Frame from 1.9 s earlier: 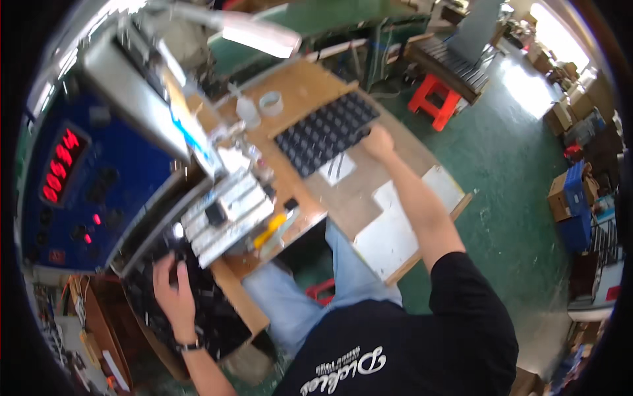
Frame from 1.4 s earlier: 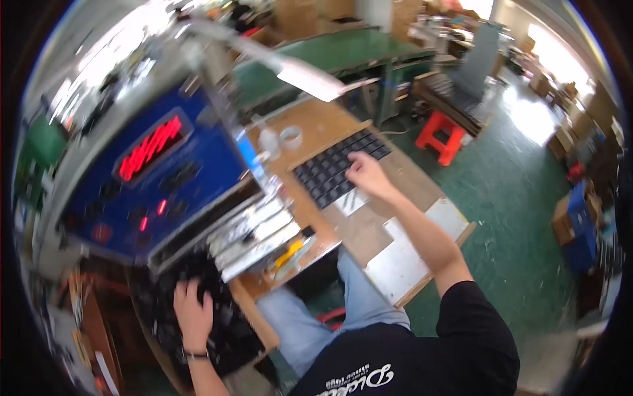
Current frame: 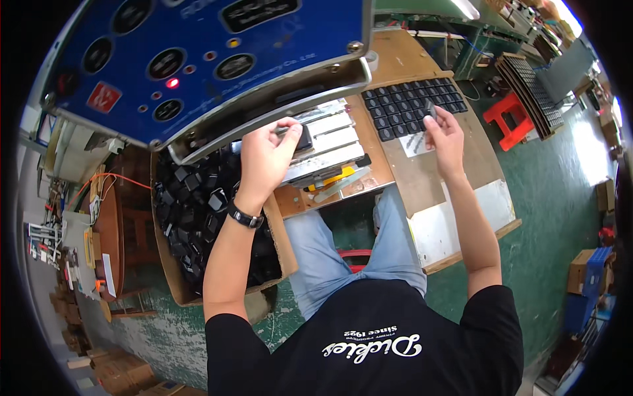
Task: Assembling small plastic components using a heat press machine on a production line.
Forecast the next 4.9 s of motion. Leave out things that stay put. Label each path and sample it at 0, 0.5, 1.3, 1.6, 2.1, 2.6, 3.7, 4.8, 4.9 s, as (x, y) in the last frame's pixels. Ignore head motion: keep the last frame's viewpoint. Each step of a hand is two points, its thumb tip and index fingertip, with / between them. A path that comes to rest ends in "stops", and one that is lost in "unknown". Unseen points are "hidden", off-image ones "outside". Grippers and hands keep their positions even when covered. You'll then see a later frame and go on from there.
small black plastic shell: (431, 111) (458, 120) stops
small black plastic shell: (302, 138) (301, 142) (301, 142) (301, 142) (318, 116) (475, 124) (466, 116) stops
small black plastic shell: hidden hidden (222, 186) (223, 178) (283, 134) (296, 139) (308, 141) (404, 150) (397, 155)
small black plastic shell: hidden hidden hidden hidden hidden hidden (224, 192) (299, 140) (299, 140)
left hand: (296, 139)/(294, 128) (228, 196)/(224, 180) (226, 193)/(222, 184) (221, 190)/(217, 181) (282, 151)/(275, 138) (301, 174)/(299, 148) (228, 200)/(222, 186) (298, 148)/(281, 121) (291, 177)/(272, 148)
right hand: (425, 122)/(428, 108) (457, 127)/(461, 127) (416, 111)/(411, 91) (334, 147)/(324, 126) (315, 140)/(312, 109) (471, 129)/(473, 128) (367, 135)/(353, 111) (393, 153)/(408, 142) (391, 158)/(409, 148)

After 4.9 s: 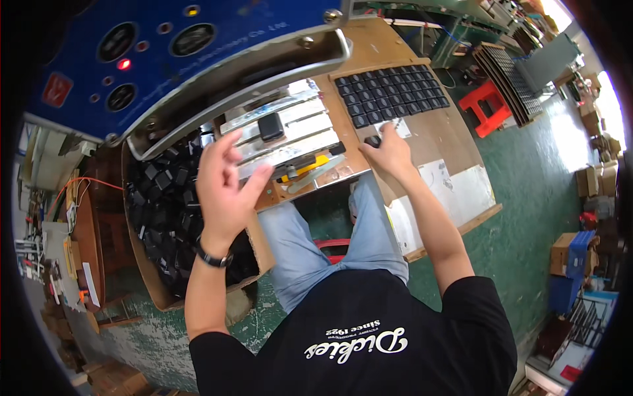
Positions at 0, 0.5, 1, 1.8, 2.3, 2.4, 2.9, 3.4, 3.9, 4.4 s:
small black plastic shell: (373, 142) (378, 129) (366, 132) stops
small black plastic shell: (270, 127) (270, 127) (270, 127) (342, 81) (389, 133) (384, 131) (381, 128) stops
small black plastic shell: hidden hidden (187, 182) (267, 128) (271, 128) (271, 128) (271, 128) (271, 128) (271, 128) (378, 97)
small black plastic shell: hidden hidden hidden hidden hidden hidden hidden (194, 176) (191, 179) (273, 125)
left hand: (263, 168)/(242, 138) (175, 185)/(170, 176) (193, 192)/(191, 182) (265, 129)/(262, 116) (195, 149)/(193, 143) (184, 165)/(182, 159) (196, 191)/(191, 179) (197, 186)/(189, 182) (182, 190)/(178, 183) (268, 122)/(265, 115)
right hand: (366, 145)/(385, 135) (365, 131)/(382, 124) (358, 123)/(364, 106) (328, 107)/(329, 84) (393, 146)/(395, 135) (388, 145)/(389, 134) (391, 140)/(393, 129) (343, 118)/(338, 99) (280, 137)/(274, 104) (370, 111)/(381, 89)

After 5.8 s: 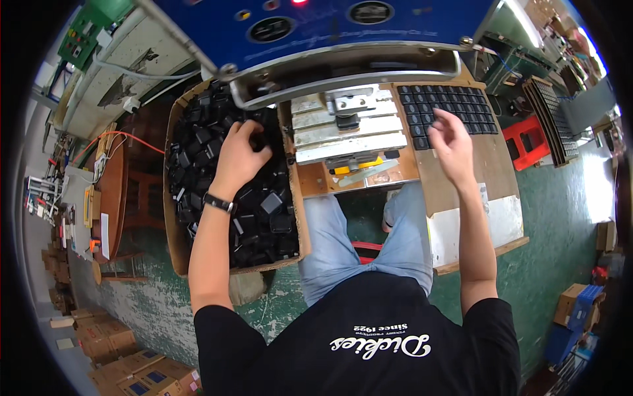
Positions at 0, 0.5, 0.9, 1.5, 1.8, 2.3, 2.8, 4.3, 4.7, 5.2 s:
small black plastic shell: (347, 121) (340, 113) (463, 132) (458, 140) stops
small black plastic shell: (257, 142) (309, 123) (348, 117) (347, 119) (347, 119) (347, 119) (407, 95) hidden (468, 140) (468, 140)
small black plastic shell: hidden hidden hidden hidden (246, 160) (235, 152) (336, 118) (347, 120) (347, 120) (453, 114)
small black plastic shell: hidden hidden hidden hidden hidden hidden hidden (235, 149) (286, 140) (342, 118)
left hand: (264, 149)/(261, 130) (312, 140)/(310, 113) (351, 158)/(353, 121) (249, 164)/(249, 151) (252, 166)/(249, 152) (245, 162)/(240, 143) (334, 119)/(333, 106) (225, 156)/(228, 134) (277, 139)/(286, 122) (342, 111)/(349, 101)
right hand: (437, 134)/(439, 117) (357, 123)/(355, 95) (457, 138)/(463, 130) (461, 149)/(462, 142) (461, 145)/(464, 135) (376, 131)/(372, 102) (395, 114)/(404, 84) (420, 125)/(415, 98) (357, 130)/(353, 100) (445, 127)/(452, 110)

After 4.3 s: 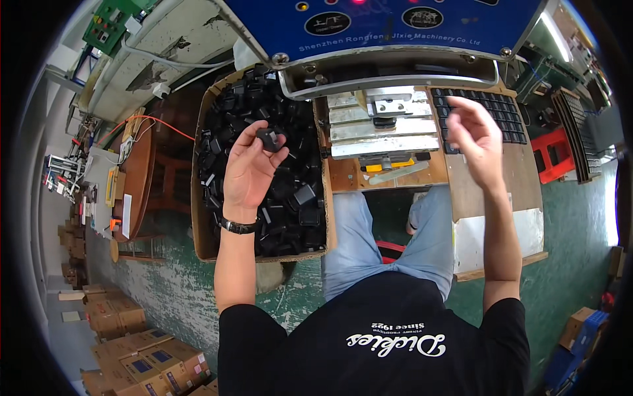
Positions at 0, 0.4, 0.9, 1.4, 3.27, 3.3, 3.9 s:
small black plastic shell: (384, 122) (384, 122) (485, 121) (514, 155) hidden hidden (501, 147)
small black plastic shell: (269, 139) (322, 133) (377, 116) (380, 115) (504, 142) (507, 145) (512, 147)
small black plastic shell: hidden hidden hidden hidden (367, 117) (367, 118) (342, 116)
left hand: (260, 145)/(263, 124) (313, 132)/(323, 116) (378, 109)/(386, 99) (298, 144)/(301, 137) (374, 112)/(374, 103) (373, 111)/(373, 104) (272, 144)/(272, 128)
right hand: (454, 129)/(449, 102) (392, 129)/(390, 99) (477, 133)/(484, 116) (510, 160)/(513, 159) (489, 145)/(494, 132) (494, 149)/(499, 138) (509, 157)/(510, 157)

